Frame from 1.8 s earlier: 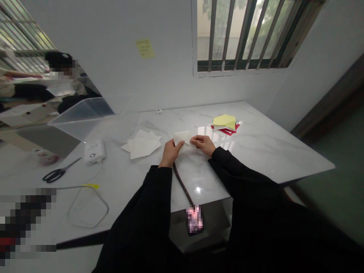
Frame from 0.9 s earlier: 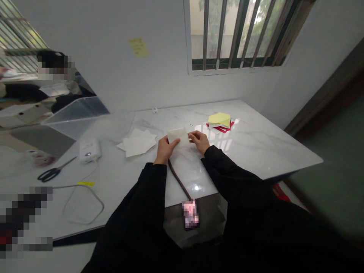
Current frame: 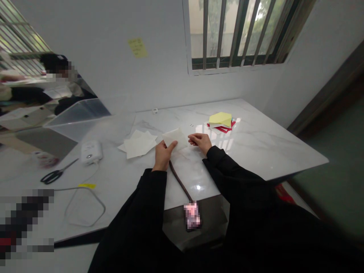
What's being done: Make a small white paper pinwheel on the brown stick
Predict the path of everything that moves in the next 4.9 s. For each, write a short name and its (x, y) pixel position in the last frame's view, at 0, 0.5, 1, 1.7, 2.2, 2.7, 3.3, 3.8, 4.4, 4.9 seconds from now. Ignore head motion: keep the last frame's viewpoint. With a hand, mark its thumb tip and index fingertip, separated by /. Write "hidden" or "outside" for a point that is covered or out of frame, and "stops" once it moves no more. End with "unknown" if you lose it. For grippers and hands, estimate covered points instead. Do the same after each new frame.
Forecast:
white paper pinwheel: (173, 139) (173, 140) (173, 140) (177, 139) (178, 139) (179, 139) (181, 141) (193, 133) (186, 145) (188, 148)
brown stick: (179, 180) (179, 180) (179, 180) (179, 180) (179, 180) (179, 180) (179, 180) (179, 180) (167, 177) (167, 177)
left hand: (178, 141)/(175, 139) (178, 141)/(175, 139) (178, 141)/(176, 140) (182, 143)/(180, 142) (182, 141)/(182, 141) (182, 142)/(181, 140) (180, 140)/(179, 139) (169, 147)/(165, 143) (175, 143)/(174, 142) (180, 147)/(180, 142)
right hand: (187, 136)/(188, 137) (186, 136)/(188, 138) (186, 136)/(189, 136) (182, 143)/(182, 142) (181, 143)/(182, 143) (181, 143)/(184, 128) (181, 145)/(181, 142) (193, 135)/(193, 133) (187, 145)/(188, 144) (187, 147)/(187, 146)

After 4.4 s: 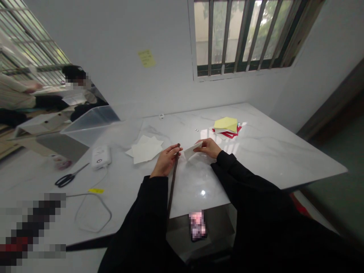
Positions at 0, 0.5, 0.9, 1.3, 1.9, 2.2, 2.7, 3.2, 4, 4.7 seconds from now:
white paper pinwheel: (192, 149) (194, 153) (196, 154) (194, 156) (194, 156) (194, 156) (192, 150) (192, 149) (198, 138) (188, 130)
brown stick: (173, 182) (174, 182) (176, 184) (177, 186) (176, 187) (177, 187) (177, 187) (177, 188) (181, 179) (178, 170)
left hand: (181, 148)/(181, 146) (187, 152)/(186, 147) (191, 157)/(192, 151) (192, 157)/(193, 152) (192, 157)/(193, 151) (192, 157)/(193, 150) (191, 157)/(193, 152) (191, 156)/(193, 148) (192, 156)/(193, 151) (184, 148)/(184, 144)
right hand: (194, 150)/(194, 149) (193, 152)/(193, 151) (192, 153)/(192, 153) (193, 153)/(192, 151) (194, 152)/(192, 152) (193, 152)/(193, 152) (193, 152)/(191, 146) (193, 151)/(190, 144) (199, 138)/(201, 136) (198, 143)/(198, 148)

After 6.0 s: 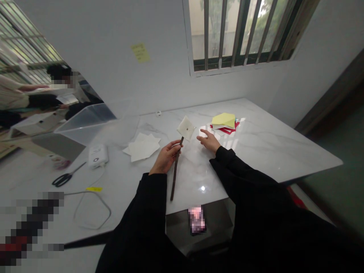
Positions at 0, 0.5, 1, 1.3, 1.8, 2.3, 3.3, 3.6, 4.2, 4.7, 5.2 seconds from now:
right hand: (196, 138)/(200, 130) (199, 139)/(197, 133) (196, 141)/(195, 143) (197, 140)/(196, 145) (196, 140)/(196, 145) (203, 138)/(203, 128) (205, 139)/(200, 130) (203, 141)/(198, 138) (202, 139)/(200, 143) (204, 139)/(201, 144) (200, 142)/(196, 143)

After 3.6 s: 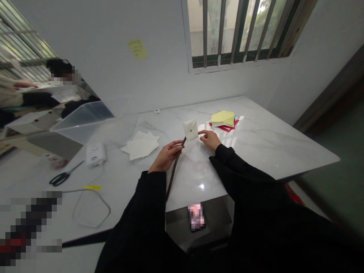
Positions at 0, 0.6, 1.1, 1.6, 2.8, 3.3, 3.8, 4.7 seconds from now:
right hand: (202, 138)/(197, 136) (201, 137)/(199, 141) (203, 137)/(200, 142) (199, 140)/(195, 141) (203, 138)/(199, 135) (202, 141)/(200, 145) (202, 139)/(200, 139) (196, 145)/(192, 143)

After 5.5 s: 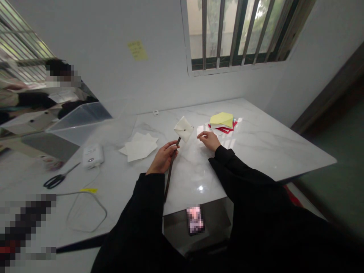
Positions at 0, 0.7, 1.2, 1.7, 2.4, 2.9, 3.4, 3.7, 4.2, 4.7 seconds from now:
white paper pinwheel: (184, 129) (187, 131) (185, 130) (190, 134) (188, 133) (188, 133) (189, 133) (190, 134) (185, 130) (187, 132)
small metal pin: (184, 130) (188, 132) (186, 132) (191, 134) (189, 133) (189, 134) (189, 134) (190, 134) (185, 130) (187, 133)
right hand: (201, 138)/(197, 138) (200, 141)/(194, 137) (198, 141)/(196, 144) (202, 139)/(198, 128) (200, 141)/(196, 141) (199, 142)/(197, 144) (203, 139)/(199, 131) (202, 139)/(199, 133) (196, 144)/(194, 148) (202, 138)/(202, 128)

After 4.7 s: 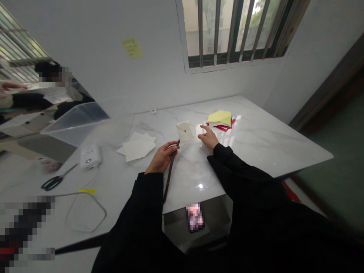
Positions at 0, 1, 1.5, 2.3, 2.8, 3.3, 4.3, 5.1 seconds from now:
right hand: (200, 136)/(200, 127) (194, 143)/(191, 146) (194, 143)/(191, 145) (199, 135)/(196, 133) (199, 136)/(195, 125) (199, 138)/(195, 130) (201, 134)/(197, 131) (194, 141)/(192, 145)

